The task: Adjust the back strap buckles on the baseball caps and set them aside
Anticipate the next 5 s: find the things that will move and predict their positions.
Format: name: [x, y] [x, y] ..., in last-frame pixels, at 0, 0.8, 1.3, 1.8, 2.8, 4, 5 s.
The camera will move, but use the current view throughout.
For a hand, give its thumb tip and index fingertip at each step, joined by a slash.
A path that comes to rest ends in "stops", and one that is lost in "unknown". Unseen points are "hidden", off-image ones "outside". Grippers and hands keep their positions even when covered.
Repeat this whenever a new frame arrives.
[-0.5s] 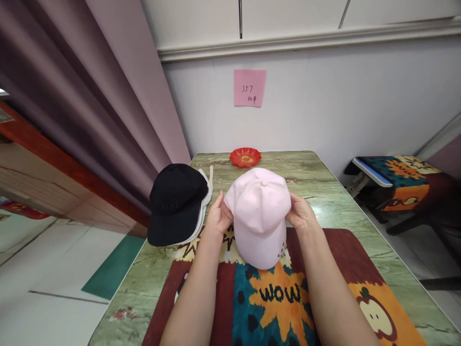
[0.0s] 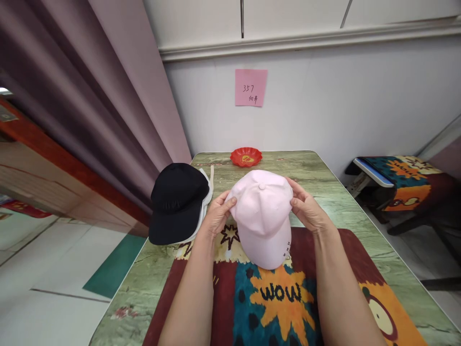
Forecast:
pink baseball cap: [261, 215] [262, 222] [265, 217] [266, 216] hidden [322, 192] [322, 192]
left hand: [237, 198]/[238, 191] [232, 192]/[233, 192] [230, 195]/[228, 196] [243, 209]/[238, 209] [239, 248]/[242, 248] [240, 252]/[244, 248] [177, 179]/[167, 177]
right hand: [288, 198]/[283, 179] [287, 188]/[289, 195] [299, 189]/[301, 187] [296, 200]/[295, 207] unknown

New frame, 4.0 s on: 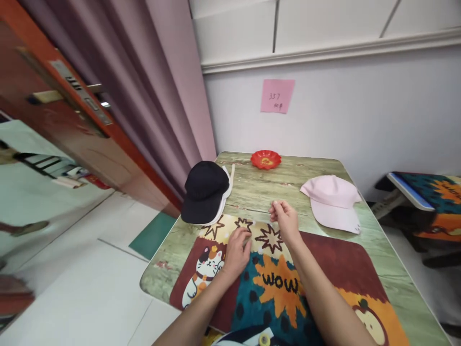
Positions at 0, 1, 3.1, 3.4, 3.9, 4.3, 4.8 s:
black baseball cap: [204, 190] [210, 192] [270, 233] [274, 237] [271, 241] [272, 240] [276, 246]
left hand: [249, 241]/[253, 238] [206, 174]/[198, 171] [260, 231]/[258, 224] [266, 229]/[266, 226] [257, 224]/[258, 220] [268, 213]/[270, 213] [272, 219]/[270, 219]
right hand: [275, 201]/[274, 208] [277, 195]/[278, 198] unknown

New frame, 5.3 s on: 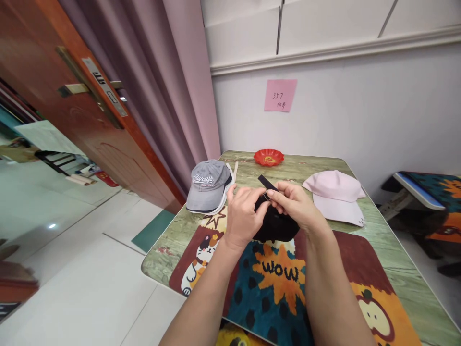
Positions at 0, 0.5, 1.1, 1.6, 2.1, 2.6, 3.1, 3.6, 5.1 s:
black baseball cap: [276, 223] [268, 219] [265, 220] [266, 222] [267, 222] [268, 223] [265, 223] stops
left hand: [267, 201]/[270, 195] [256, 198]/[255, 189] [259, 198]/[258, 188] [261, 203]/[260, 192] [264, 205]/[265, 195] [259, 203]/[255, 195] [256, 197]/[255, 205] [249, 197]/[249, 200] [259, 205]/[258, 197]
right hand: [265, 190]/[271, 199] [274, 188]/[274, 196] [264, 189]/[269, 202] [262, 194]/[268, 205] [265, 194]/[267, 203] [261, 196]/[262, 196] [254, 207]/[255, 203] [266, 210]/[260, 203] [265, 192]/[270, 198]

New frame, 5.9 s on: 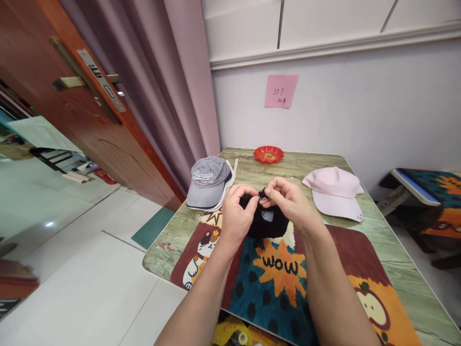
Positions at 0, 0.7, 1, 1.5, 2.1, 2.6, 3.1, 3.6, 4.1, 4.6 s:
right hand: [262, 187]/[268, 194] [257, 190]/[264, 194] [257, 189]/[264, 195] [258, 190]/[266, 195] [258, 191]/[266, 194] [260, 193]/[268, 196] [260, 191]/[266, 187] [258, 196]/[264, 194] [260, 201]/[260, 195] [259, 202]/[254, 196]

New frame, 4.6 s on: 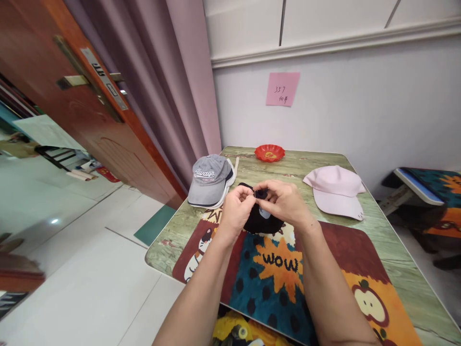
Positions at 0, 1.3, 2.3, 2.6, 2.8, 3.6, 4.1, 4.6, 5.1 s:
black baseball cap: [263, 215] [264, 212] [261, 213] [261, 215] [261, 216] [267, 215] [265, 214] [252, 208] [252, 206]
left hand: [254, 199]/[252, 199] [254, 195]/[259, 196] [251, 194]/[251, 192] [251, 195]/[249, 195] [250, 196]/[247, 200] [264, 196]/[268, 197] [263, 202]/[263, 205] [228, 203]/[239, 195] [229, 200]/[230, 195]
right hand: [259, 199]/[254, 193] [267, 200]/[269, 207] [259, 204]/[260, 202] [253, 201]/[253, 195] [255, 200]/[254, 195] [264, 212]/[271, 213] [270, 203]/[269, 207] [285, 212]/[272, 190] [277, 199]/[275, 197]

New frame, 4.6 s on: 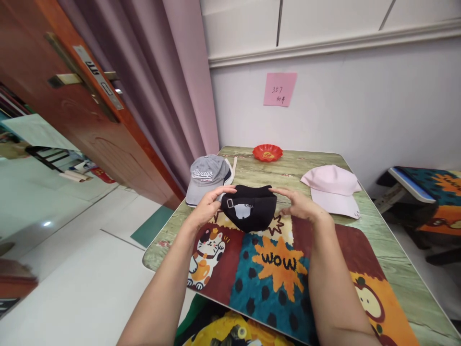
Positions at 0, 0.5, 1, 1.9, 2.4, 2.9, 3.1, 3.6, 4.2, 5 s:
black baseball cap: [250, 208] [250, 206] [252, 197] [273, 189] [336, 176] [332, 182] [331, 180] [330, 180] [330, 185] [330, 185]
left hand: [226, 204]/[237, 195] [227, 200]/[228, 196] [199, 182]/[226, 175] [239, 172]/[256, 171] [267, 216]/[269, 221] [268, 216]/[269, 221] [268, 216]/[269, 220] [267, 216]/[269, 221] [267, 220]/[269, 226] [203, 163]/[198, 162]
right hand: [283, 212]/[269, 190] [274, 199]/[273, 196] [274, 180]/[270, 180] [300, 210]/[298, 201] [349, 195]/[354, 192] [358, 201]/[383, 204] [335, 192]/[369, 190] [317, 197]/[355, 192] [302, 191]/[332, 183] [262, 203]/[263, 203]

